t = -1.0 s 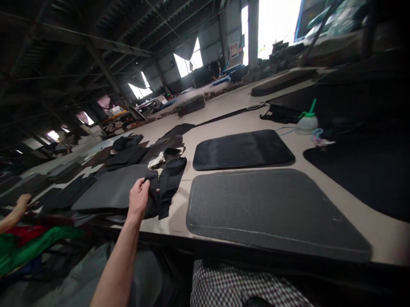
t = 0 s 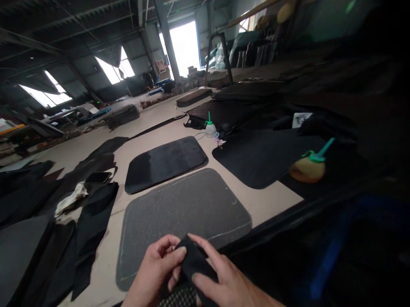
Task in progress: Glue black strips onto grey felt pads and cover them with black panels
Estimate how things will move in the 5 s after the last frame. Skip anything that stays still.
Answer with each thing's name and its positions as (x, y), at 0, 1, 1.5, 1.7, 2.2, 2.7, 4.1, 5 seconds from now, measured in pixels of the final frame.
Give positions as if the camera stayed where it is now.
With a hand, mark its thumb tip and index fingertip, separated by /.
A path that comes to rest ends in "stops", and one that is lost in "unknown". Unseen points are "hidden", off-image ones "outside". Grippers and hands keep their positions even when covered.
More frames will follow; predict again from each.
black fabric strip: (195, 264) (209, 205) (205, 210) (205, 211) (198, 213) (185, 220) (123, 287) (123, 287)
black fabric strip: hidden hidden hidden hidden hidden (92, 209) (63, 297) (45, 262)
left hand: (184, 245)/(184, 249) (190, 176)/(188, 177) (191, 178)/(192, 179) (191, 181)/(193, 181) (191, 186)/(188, 182) (97, 212)/(99, 201) (67, 286)/(68, 302) (31, 272)/(47, 278)
right hand: (195, 278)/(186, 238) (219, 222)/(216, 220) (218, 229)/(218, 226) (218, 232)/(217, 228) (218, 236)/(217, 233) (212, 238)/(211, 233) (58, 286)/(79, 283) (37, 230)/(57, 225)

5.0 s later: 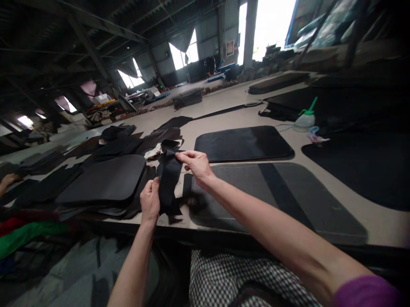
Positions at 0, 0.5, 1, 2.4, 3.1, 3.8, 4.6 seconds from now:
black fabric strip: (168, 177) (246, 166) (299, 198) (233, 216) (228, 194) stops
black fabric strip: (188, 191) (186, 192) (184, 199) hidden hidden hidden hidden
left hand: (158, 180)/(160, 189) (185, 205)/(183, 195) (175, 205)/(178, 201) (218, 183)/(217, 188) (216, 167)/(214, 167) stops
right hand: (177, 154)/(179, 157) (262, 146)/(263, 150) (313, 184)/(310, 182) (247, 240)/(239, 218) (238, 207)/(233, 199) (237, 211)/(231, 204) (235, 211)/(230, 205)

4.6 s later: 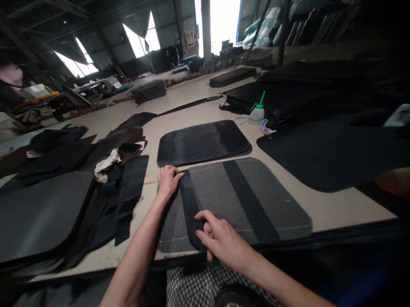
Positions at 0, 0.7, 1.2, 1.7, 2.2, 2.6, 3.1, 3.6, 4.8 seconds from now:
left hand: (182, 173)/(179, 174) (183, 181)/(184, 179) (186, 187)/(185, 178) (195, 191)/(188, 176) (192, 189)/(184, 173) (193, 213)/(193, 195) (196, 205)/(190, 186) (196, 187)/(188, 172) (192, 219)/(190, 216)
right hand: (200, 231)/(194, 223) (188, 240)/(187, 234) (192, 240)/(191, 241) (197, 246)/(188, 242) (199, 249)/(189, 242) (197, 251)/(189, 244) (201, 249)/(192, 241) (202, 249)/(193, 241) (202, 245)/(200, 241)

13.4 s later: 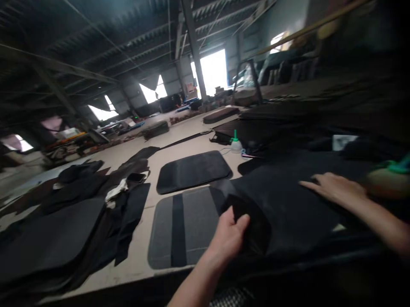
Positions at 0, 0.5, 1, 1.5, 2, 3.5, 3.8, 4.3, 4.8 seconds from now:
black panel with printed lettering: (291, 205) (262, 197) (211, 208) (201, 225) (196, 230) (207, 223) stops
left hand: (251, 217)/(252, 213) (227, 209)/(228, 205) (155, 208)/(153, 202) (159, 221)/(151, 214) (158, 229)/(149, 221) (155, 232)/(152, 224) stops

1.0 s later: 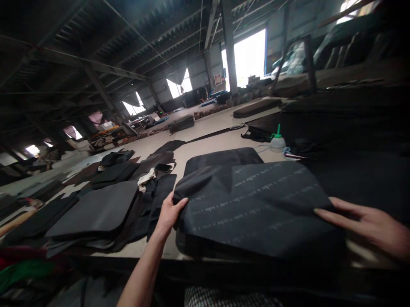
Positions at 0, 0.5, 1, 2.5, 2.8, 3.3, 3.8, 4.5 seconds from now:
black panel with printed lettering: (250, 209) (233, 224) (227, 228) (240, 223) (241, 223) (241, 222) (242, 222) (240, 225)
left hand: (188, 198)/(185, 192) (188, 212)/(180, 204) (187, 218)/(177, 210) (184, 221)/(181, 212) (184, 221)/(182, 212) (184, 220)/(182, 214) (185, 221)/(182, 215) (197, 237)/(199, 218)
right hand: (320, 211)/(317, 208) (298, 221)/(314, 227) (296, 219)/(310, 223) (297, 225)/(307, 224) (297, 224)/(308, 225) (298, 227)/(308, 225) (298, 225)/(308, 224) (297, 218)/(300, 202)

